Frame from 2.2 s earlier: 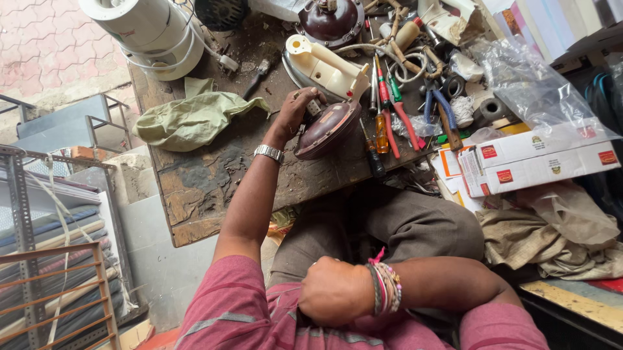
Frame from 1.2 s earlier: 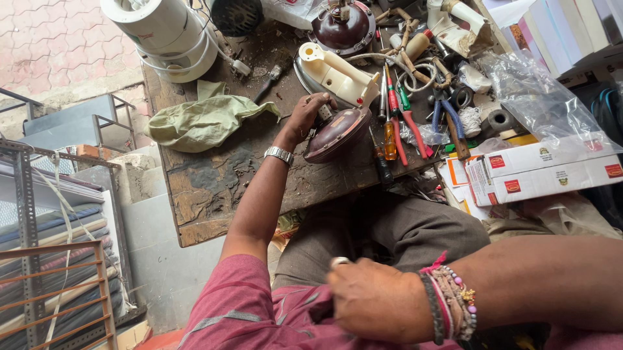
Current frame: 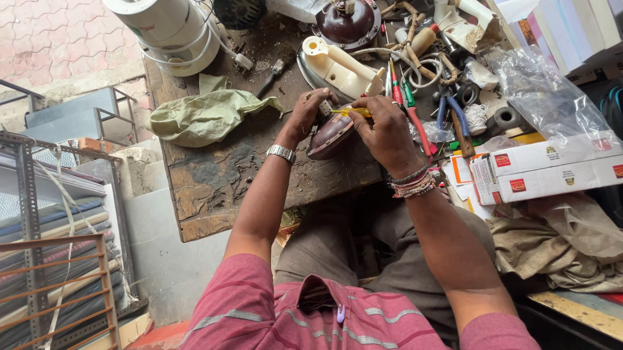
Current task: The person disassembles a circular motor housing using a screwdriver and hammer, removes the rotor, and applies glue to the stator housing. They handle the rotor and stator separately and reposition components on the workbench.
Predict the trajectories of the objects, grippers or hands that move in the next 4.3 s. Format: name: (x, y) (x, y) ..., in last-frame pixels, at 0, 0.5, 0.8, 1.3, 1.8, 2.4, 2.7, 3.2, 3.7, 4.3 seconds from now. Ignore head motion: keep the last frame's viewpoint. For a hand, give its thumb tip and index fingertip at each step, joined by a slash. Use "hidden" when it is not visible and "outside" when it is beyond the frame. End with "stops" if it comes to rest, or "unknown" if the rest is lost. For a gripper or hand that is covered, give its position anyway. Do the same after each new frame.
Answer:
maroon circular motor housing: (332, 136) (331, 136) (331, 136) (333, 137) (336, 137) (337, 137) (341, 135) (329, 125) stops
small yellow screwdriver: (352, 112) (351, 113) (338, 111) (342, 111) (345, 113) (349, 114) (363, 117) (390, 104) (348, 132) (342, 135)
left hand: (327, 89)/(335, 101) (327, 89)/(335, 102) (329, 89)/(337, 103) (335, 88)/(341, 102) (334, 87)/(343, 98) (337, 89)/(344, 103) (336, 90)/(341, 104) (329, 131)/(303, 98) (316, 129)/(307, 130) (231, 148)/(232, 146)
right hand: (351, 113)/(358, 104) (345, 112)/(356, 108) (339, 114)/(353, 113) (346, 112)/(356, 112) (354, 110)/(338, 89) (356, 110)/(357, 96) (370, 123)/(368, 111) (391, 111)/(393, 100) (354, 137)/(353, 130) (363, 147)/(351, 132)

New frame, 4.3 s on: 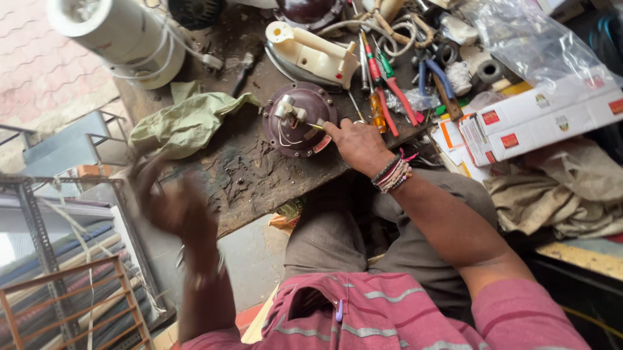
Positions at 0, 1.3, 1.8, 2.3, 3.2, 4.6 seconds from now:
maroon circular motor housing: (300, 119) (302, 115) (304, 116) (298, 121) (297, 136) (287, 125)
small yellow screwdriver: (317, 126) (316, 134) (316, 133) (329, 110) hidden (361, 73)
white capacitor with wired connector: (288, 109) (289, 106) (288, 107) (287, 108) hidden (215, 171)
left hand: (199, 167)/(199, 165) (302, 113)/(285, 91) (295, 102)/(286, 104) (298, 132)/(272, 90) (293, 131)/(288, 90) (237, 171)/(203, 151)
right hand: (341, 135)/(326, 122) (338, 139)/(327, 130) (337, 141)/(325, 129) (330, 115)/(333, 103) (280, 111)/(284, 107) (371, 73)/(378, 67)

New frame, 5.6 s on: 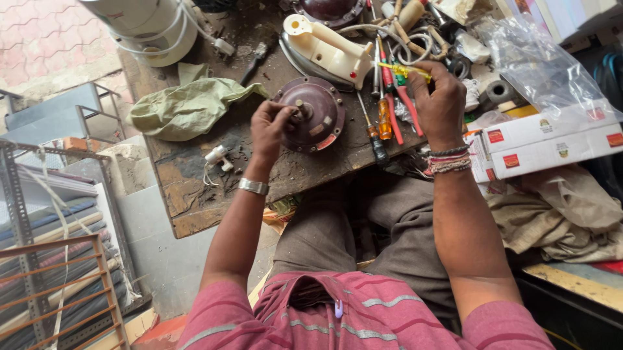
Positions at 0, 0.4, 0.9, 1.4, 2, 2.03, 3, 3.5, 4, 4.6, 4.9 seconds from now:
maroon circular motor housing: (311, 115) (311, 114) (314, 111) (312, 112) (309, 113) (309, 112) (307, 111) (305, 113) (304, 109) (289, 122) (300, 113)
small yellow screwdriver: (407, 70) (448, 70) (423, 95) (421, 100) (420, 106) stops
wooden-handled ball-peen hammer: (454, 112) (454, 112) (454, 112) (454, 112) (454, 112) (454, 112) (454, 112) (454, 112) (454, 112) (449, 98) (447, 93)
left hand: (289, 109)/(290, 111) (289, 118)/(297, 112) (291, 117)/(299, 112) (293, 112)/(292, 108) (283, 108)/(286, 111) (282, 107)/(286, 110) (268, 123)/(268, 127) (275, 130)/(276, 134) (294, 125)/(281, 121) (264, 113)/(254, 86) (287, 95)/(278, 68)
right hand: (411, 70)/(416, 66) (455, 68)/(462, 66) (428, 99)/(438, 97) (393, 106)/(403, 100) (351, 121)/(357, 116) (351, 121)/(357, 116) (390, 102)/(395, 100) (454, 71)/(458, 67) (485, 69)/(489, 66) (450, 95)/(458, 84) (444, 88)/(451, 86)

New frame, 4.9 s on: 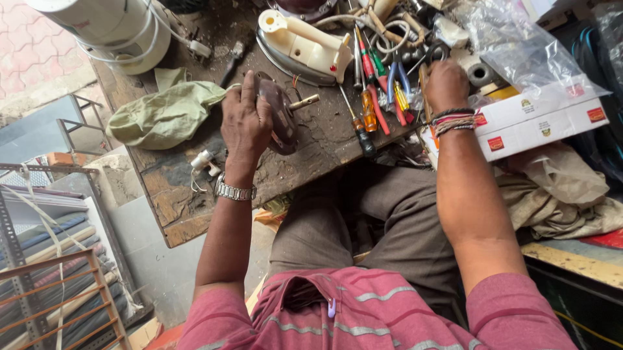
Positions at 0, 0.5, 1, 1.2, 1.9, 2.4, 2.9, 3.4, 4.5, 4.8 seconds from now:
wooden-handled ball-peen hammer: (425, 83) (427, 68) (444, 47) (448, 49) (402, 89) (350, 105) (365, 93) (397, 77) (374, 88) (373, 89)
dark metal ring: (438, 52) (438, 52) (419, 50) (411, 78) stops
left hand: (262, 100)/(249, 73) (305, 134)/(260, 71) (292, 160)/(270, 73) (289, 161)/(271, 73) (294, 157)/(271, 73) (289, 153)/(267, 74) (285, 155)/(260, 76) (274, 166)/(257, 81) (274, 121)/(269, 105) (267, 119)/(266, 110)
right hand: (423, 78)/(430, 75) (427, 78)/(441, 59) (447, 72)/(455, 43) (462, 67)/(469, 40) (386, 93)/(385, 98) (354, 116)/(352, 111) (362, 101)/(359, 102) (376, 94)/(371, 95) (370, 99)/(365, 95) (368, 100)/(362, 95)

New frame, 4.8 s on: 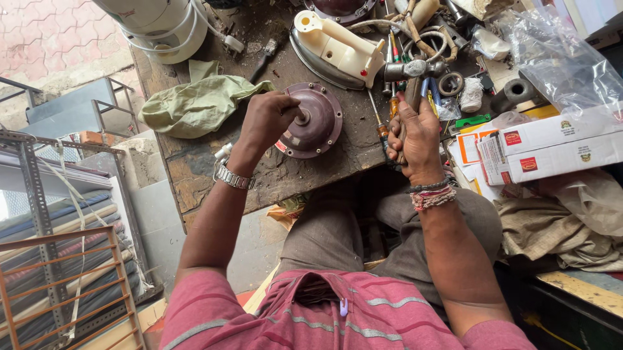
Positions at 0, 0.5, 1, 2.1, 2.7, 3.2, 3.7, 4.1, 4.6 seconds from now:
maroon circular motor housing: (311, 121) (310, 121) (306, 118) (312, 113) (313, 110) (307, 106) (312, 117) (313, 119) (309, 114)
wooden-handled ball-peen hammer: (413, 90) (404, 94) (395, 95) (410, 93) (433, 90) (380, 104) (391, 103) (403, 100) (482, 81)
left hand: (299, 111)/(298, 103) (299, 104)/(293, 110) (276, 130)/(282, 135) (317, 150)/(307, 68) (312, 152)/(301, 62) (311, 150)/(303, 68) (317, 149)/(311, 70) (311, 159)/(311, 67) (310, 153)/(305, 68)
right hand: (404, 101)/(397, 95) (393, 106)/(392, 100) (376, 113)/(387, 93) (391, 107)/(396, 97) (412, 99)/(404, 107) (384, 117)/(381, 118) (387, 114)/(385, 105) (394, 108)/(391, 106) (472, 86)/(464, 82)

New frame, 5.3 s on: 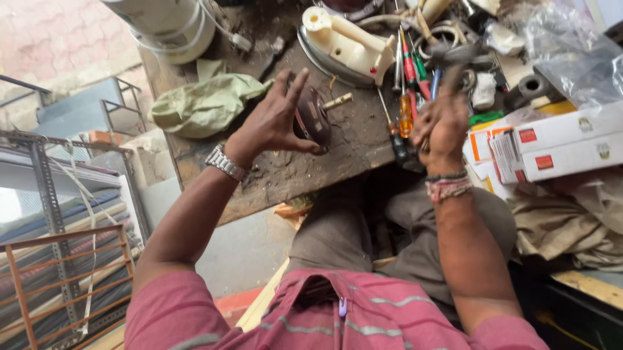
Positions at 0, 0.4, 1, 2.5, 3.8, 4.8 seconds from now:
maroon circular motor housing: (311, 117) (311, 113) (314, 117) (304, 113) (294, 129) (315, 132)
wooden-handled ball-peen hammer: (452, 78) (441, 82) (425, 87) (376, 108) (422, 93) (471, 71)
left hand: (313, 158)/(301, 69) (314, 158)/(303, 69) (310, 161)/(313, 67) (314, 143)/(293, 53) (298, 163)/(283, 75) (310, 131)/(285, 96)
right hand: (435, 89)/(424, 97) (420, 99)/(409, 99) (421, 98)/(411, 95) (379, 118)/(375, 119) (400, 100)/(398, 96) (453, 89)/(454, 85)

